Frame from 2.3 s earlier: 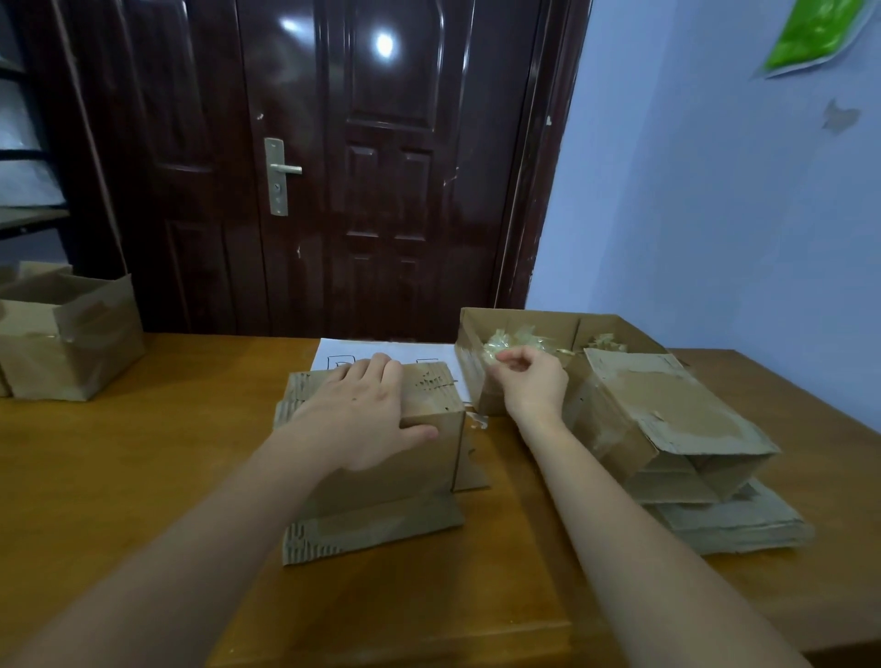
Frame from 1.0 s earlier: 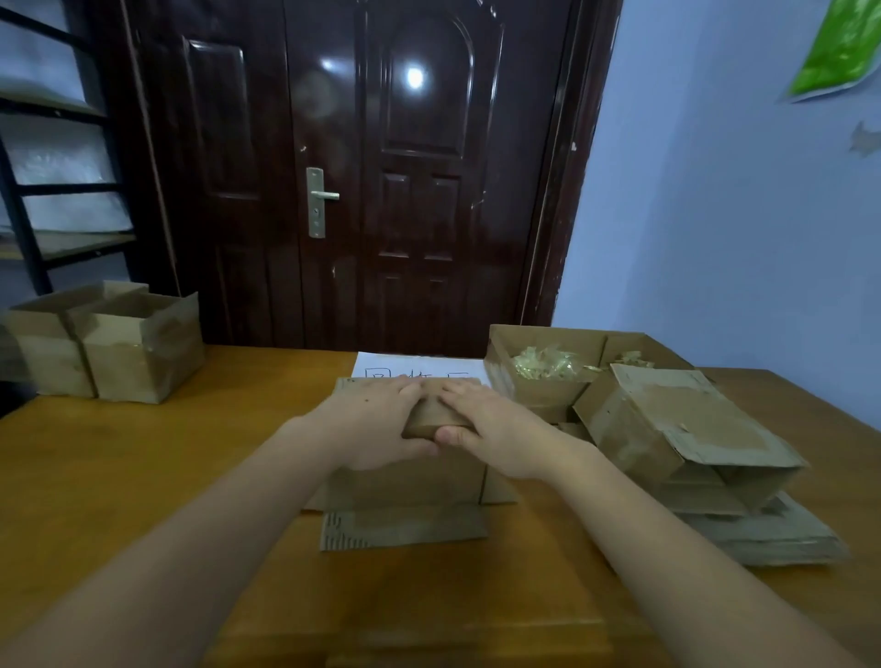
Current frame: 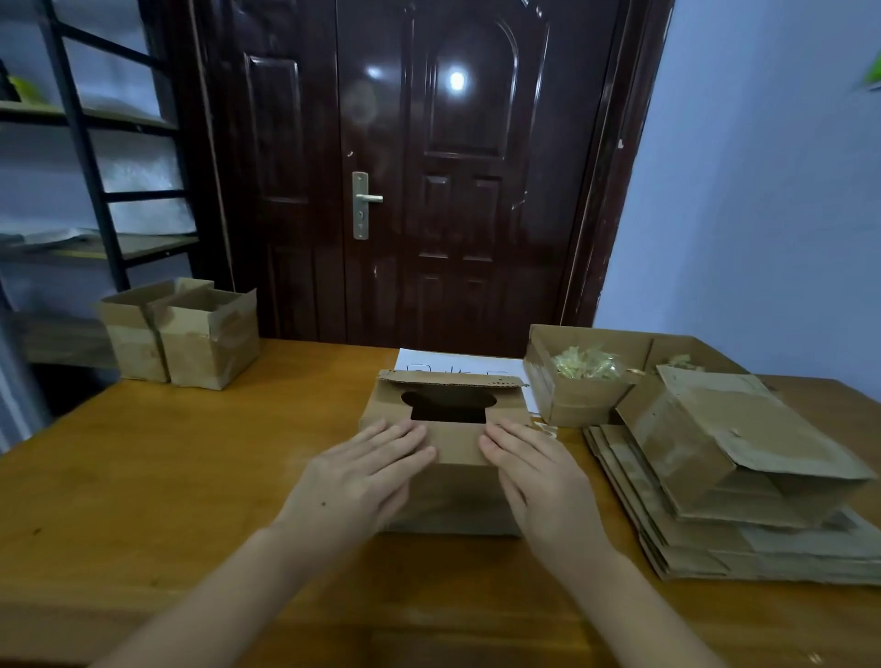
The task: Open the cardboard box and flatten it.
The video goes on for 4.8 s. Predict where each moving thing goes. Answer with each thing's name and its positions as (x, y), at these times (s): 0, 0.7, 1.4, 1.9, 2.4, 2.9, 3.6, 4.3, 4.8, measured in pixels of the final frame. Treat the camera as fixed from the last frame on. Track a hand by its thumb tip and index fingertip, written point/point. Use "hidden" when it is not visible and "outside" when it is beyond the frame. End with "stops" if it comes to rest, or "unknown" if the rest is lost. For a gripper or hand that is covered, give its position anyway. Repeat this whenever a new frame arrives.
cardboard box with notched flaps: (447, 455) (445, 438) (442, 439) (442, 438) (440, 436) (443, 436) (447, 435) (447, 426) (473, 479)
left hand: (412, 478)/(435, 451) (426, 426)/(409, 348) (431, 423)/(410, 363) (417, 399)/(412, 378) (398, 367)/(381, 370) (424, 384)/(403, 353) (418, 384)/(405, 354) (445, 423)/(416, 349) (502, 450)/(522, 407)
right hand: (500, 469)/(481, 438) (498, 465)/(481, 435) (446, 411)/(476, 364) (448, 413)/(477, 366) (447, 414)/(474, 367) (449, 405)/(466, 382) (530, 396)/(516, 378) (514, 402)/(554, 362) (508, 376)/(550, 352)

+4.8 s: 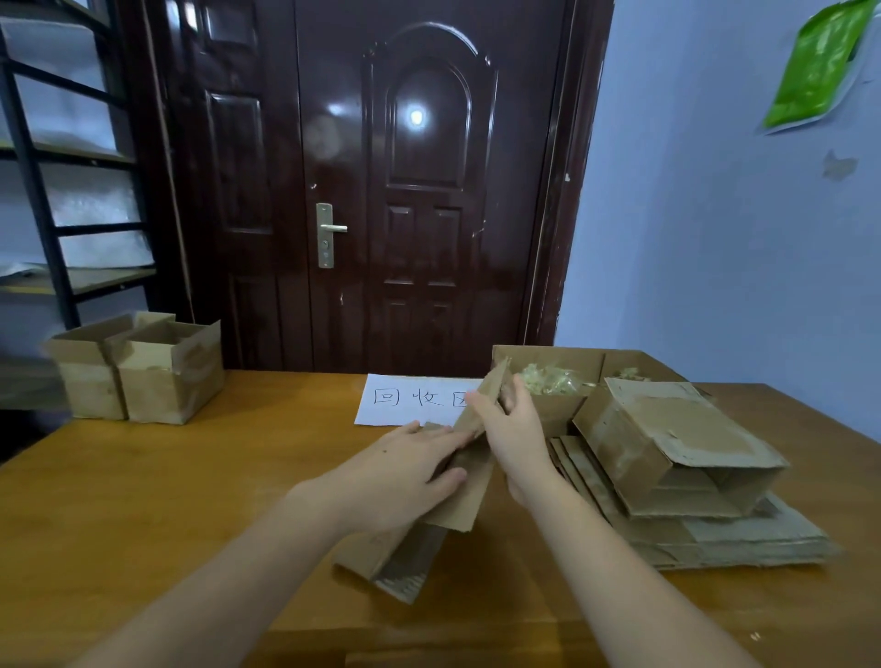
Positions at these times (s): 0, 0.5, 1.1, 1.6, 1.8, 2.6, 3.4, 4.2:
cardboard box with notched flaps: (440, 493) (439, 464) (422, 484) (419, 526) (415, 528) (424, 520) (392, 508) (470, 398)
left hand: (466, 462)/(483, 421) (414, 418)/(364, 395) (387, 447)/(344, 414) (384, 488)/(384, 466) (406, 500)/(397, 462) (417, 514)/(410, 495) (340, 490)/(316, 467) (422, 406)/(404, 381)
right hand: (469, 393)/(508, 370) (498, 413)/(509, 365) (456, 468)/(483, 394) (453, 514)/(447, 470) (418, 509)/(425, 472) (420, 506)/(438, 467) (432, 523)/(462, 476) (516, 400)/(532, 371)

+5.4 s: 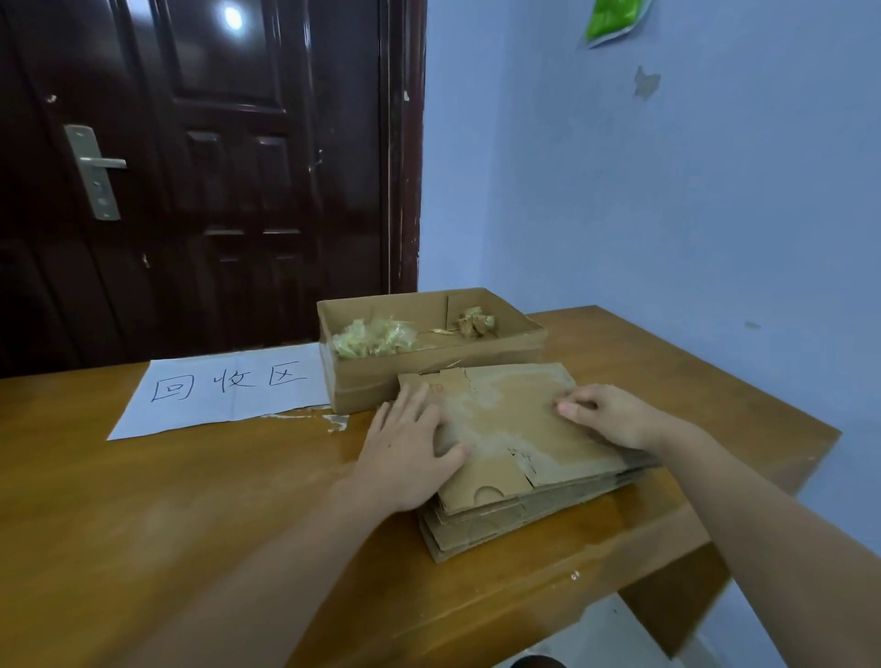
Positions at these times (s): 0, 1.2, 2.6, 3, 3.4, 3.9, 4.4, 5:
cardboard box with notched flaps: (509, 430) (495, 434) hidden hidden hidden hidden (458, 418) (458, 418)
small taped cardboard box: outside outside outside outside outside outside (40, 471) (67, 471)
left hand: (467, 440)/(448, 419) (485, 446)/(459, 404) outside outside outside outside (3, 470)/(54, 431) (24, 522)/outside
right hand: (554, 407)/(556, 409) (499, 401)/(529, 383) outside outside outside outside (48, 448)/(95, 457) (66, 489)/(111, 418)

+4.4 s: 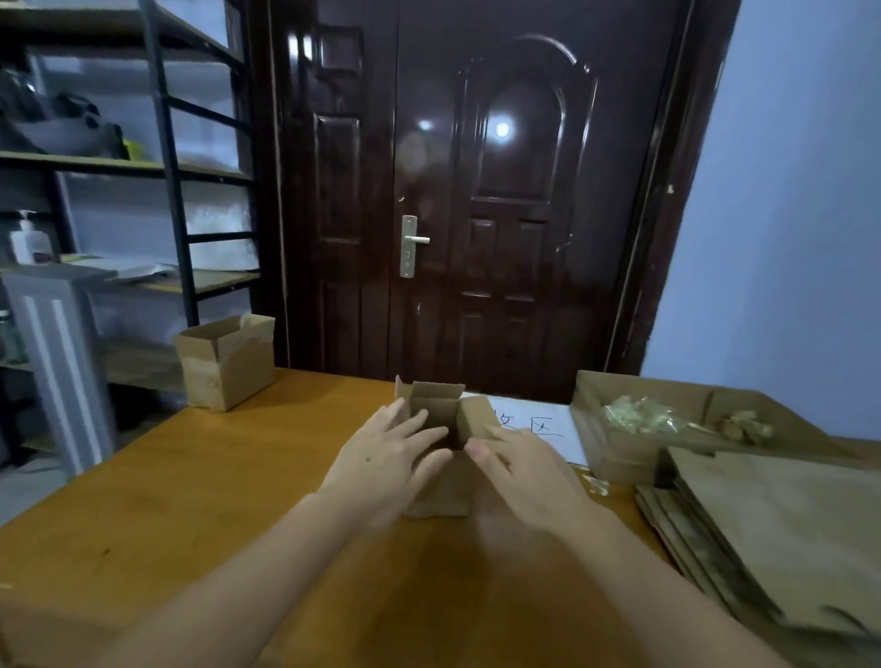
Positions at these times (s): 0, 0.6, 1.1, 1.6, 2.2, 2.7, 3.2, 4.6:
small taped cardboard box: (440, 452) (437, 457) (445, 465) (440, 469) (450, 462) (452, 458) (459, 430) (469, 512)
left hand: (445, 446)/(444, 427) (421, 482)/(409, 419) (437, 491)/(451, 459) (441, 457)/(417, 403) (441, 458)/(414, 412) (416, 505)/(374, 438) (427, 476)/(411, 431) (475, 522)/(458, 484)
right hand: (474, 441)/(467, 454) (445, 469)/(466, 428) (445, 475)/(482, 425) (460, 485)/(469, 425) (485, 469)/(508, 422) (487, 503)/(530, 447) (501, 482)/(516, 427) (510, 482)/(517, 438)

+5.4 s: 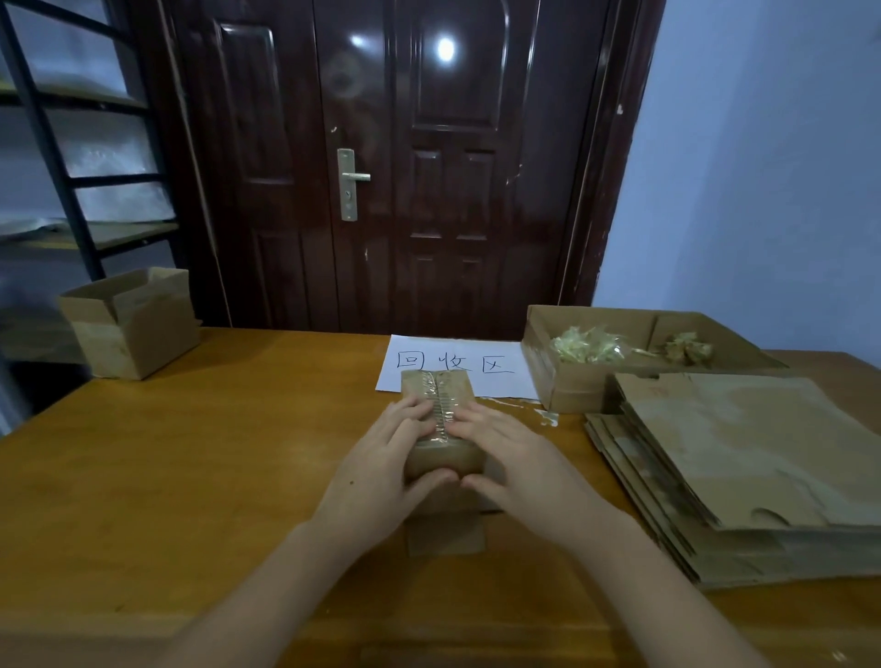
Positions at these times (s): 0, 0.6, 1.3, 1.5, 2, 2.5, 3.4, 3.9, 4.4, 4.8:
left hand: (453, 470)/(435, 421) (447, 462)/(437, 421) (448, 471)/(438, 425) (453, 491)/(445, 430) (447, 469)/(447, 433) (443, 471)/(445, 434) (427, 476)/(423, 465) (432, 453)/(429, 462) (440, 468)/(436, 456) (432, 458)/(432, 456)
right hand: (460, 478)/(444, 420) (458, 472)/(450, 421) (457, 459)/(449, 422) (458, 462)/(450, 423) (462, 465)/(449, 423) (462, 466)/(456, 429) (453, 473)/(451, 427) (453, 472)/(453, 428) (449, 464)/(445, 456) (454, 468)/(448, 460)

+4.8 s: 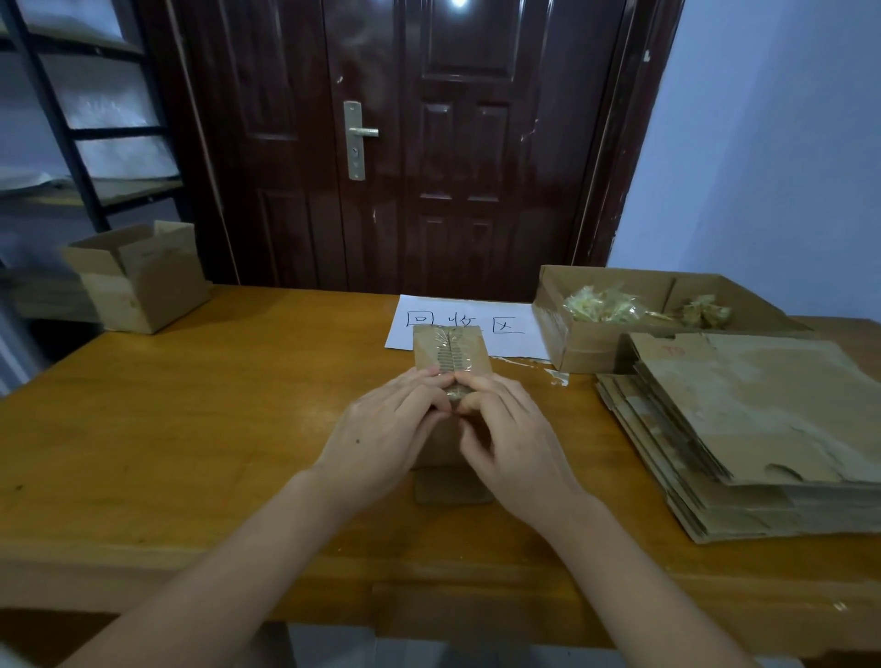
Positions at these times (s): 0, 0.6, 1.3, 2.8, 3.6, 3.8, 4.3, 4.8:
left hand: (443, 408)/(443, 407) (439, 405)/(443, 400) (441, 398)/(451, 388) (438, 392)/(446, 380) (445, 387)/(454, 377) (444, 383)/(450, 377) (497, 424)/(441, 363) (439, 421)/(418, 363)
right hand: (464, 420)/(459, 412) (466, 417)/(461, 394) (473, 415)/(463, 390) (478, 397)/(467, 386) (471, 389)/(468, 382) (469, 393)/(460, 367) (442, 369)/(445, 373) (426, 360)/(425, 368)

